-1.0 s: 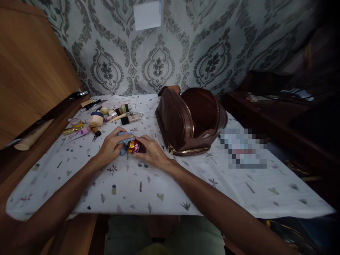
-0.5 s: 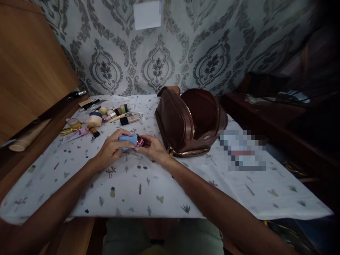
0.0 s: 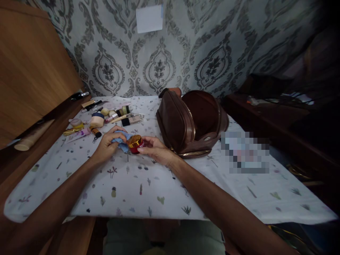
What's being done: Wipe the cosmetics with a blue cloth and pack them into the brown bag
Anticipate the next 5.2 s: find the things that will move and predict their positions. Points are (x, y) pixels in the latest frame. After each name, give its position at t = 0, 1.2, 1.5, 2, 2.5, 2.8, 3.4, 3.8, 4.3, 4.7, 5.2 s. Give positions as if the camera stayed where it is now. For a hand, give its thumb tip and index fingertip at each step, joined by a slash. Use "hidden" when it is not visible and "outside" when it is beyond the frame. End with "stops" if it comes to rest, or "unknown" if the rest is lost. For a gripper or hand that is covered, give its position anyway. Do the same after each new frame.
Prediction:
red jar with gold lid: (136, 144) (141, 140) (136, 145) (135, 143) (143, 136) (144, 134) (139, 141) (140, 134) (180, 106) (214, 114) (198, 133)
blue cloth: (122, 141) (127, 144) (125, 144) (125, 145) (132, 139) (131, 139) (126, 138) (125, 145) (167, 152) (212, 160) (206, 159)
left hand: (118, 142)/(125, 143) (127, 142)/(132, 137) (125, 142)/(131, 136) (125, 142)/(132, 136) (127, 144)/(140, 143) (124, 145)/(137, 146) (123, 143)/(132, 138) (129, 136)/(129, 136) unknown
right hand: (137, 150)/(135, 140) (140, 140)/(142, 132) (138, 146)/(135, 138) (137, 146)/(137, 139) (143, 136)/(142, 136) (147, 129)/(141, 136) (143, 133)/(139, 138) (139, 141)/(144, 131) (181, 117)/(186, 96) (208, 121)/(211, 109) (198, 138)/(195, 134)

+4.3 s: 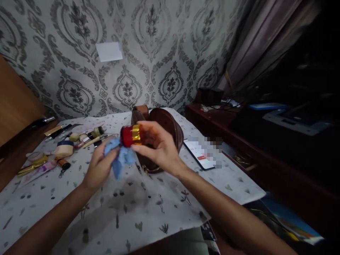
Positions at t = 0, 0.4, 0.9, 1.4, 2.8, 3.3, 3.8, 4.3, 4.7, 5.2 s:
red jar with gold lid: (132, 135) (167, 132) (163, 147) hidden hidden hidden hidden hidden hidden hidden
blue cloth: (135, 175) (172, 174) (169, 172) (167, 171) hidden hidden hidden hidden (166, 178) (164, 175)
right hand: (132, 146)/(137, 125) (164, 139)/(165, 128) (163, 152)/(161, 148) (162, 152)/(160, 150) unknown

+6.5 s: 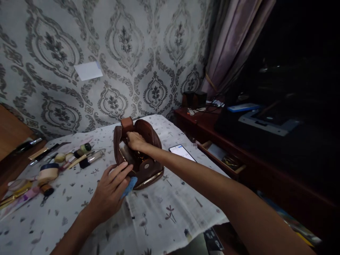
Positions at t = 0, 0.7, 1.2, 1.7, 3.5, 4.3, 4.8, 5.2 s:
blue cloth: (130, 186) (125, 131) (125, 132) (124, 131) (117, 133) stops
left hand: (122, 183)/(131, 182) (127, 127)/(129, 126) (123, 130)/(132, 125) (121, 128)/(128, 122) (115, 129)/(118, 123) stops
right hand: (129, 143)/(126, 141) (134, 134)/(130, 130) (139, 125)/(135, 122) (139, 126)/(135, 123) unknown

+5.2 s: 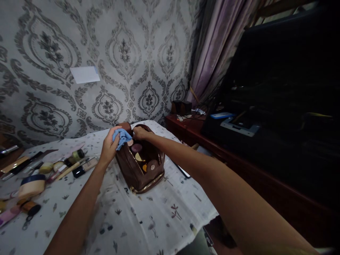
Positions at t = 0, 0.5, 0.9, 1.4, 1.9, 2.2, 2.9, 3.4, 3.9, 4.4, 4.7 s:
right hand: (133, 139)/(134, 136) (134, 140)/(134, 137) (134, 145)/(135, 139) (136, 153)/(136, 149) (131, 149)/(129, 144) (128, 153)/(122, 149) (135, 132)/(135, 124) (136, 133)/(139, 125) (136, 135)/(138, 127) (136, 140)/(138, 129) (137, 133)/(137, 129)

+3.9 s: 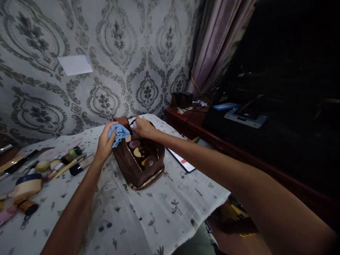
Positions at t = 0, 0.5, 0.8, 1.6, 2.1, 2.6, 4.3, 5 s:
right hand: (133, 130)/(136, 122) (134, 135)/(136, 124) (134, 128)/(134, 123) (136, 128)/(136, 126) (134, 134)/(133, 129) (133, 132)/(131, 128) unknown

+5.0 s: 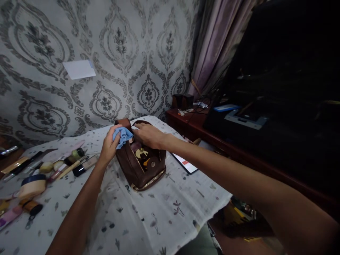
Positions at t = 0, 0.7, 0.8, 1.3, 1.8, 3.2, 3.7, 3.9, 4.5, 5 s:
blue cloth: (123, 137) (105, 139) (101, 148) (105, 190) (95, 183) (27, 185) (27, 181) (27, 179) (27, 173) (87, 200)
beige cosmetic tube: hidden hidden hidden hidden hidden hidden hidden hidden (37, 155) (73, 180)
left hand: (120, 132)/(122, 126) (102, 134)/(102, 128) (98, 141)/(100, 135) (103, 182)/(110, 176) (88, 178)/(95, 167) (12, 176)/(17, 173) unknown
right hand: (138, 140)/(136, 135) (141, 154)/(138, 152) (141, 155)/(136, 152) (142, 154)/(136, 153) (117, 159)/(110, 154) (98, 201)/(91, 204) (98, 201)/(92, 204) (98, 200)/(93, 204) (99, 200)/(92, 204) (96, 195)/(94, 180)

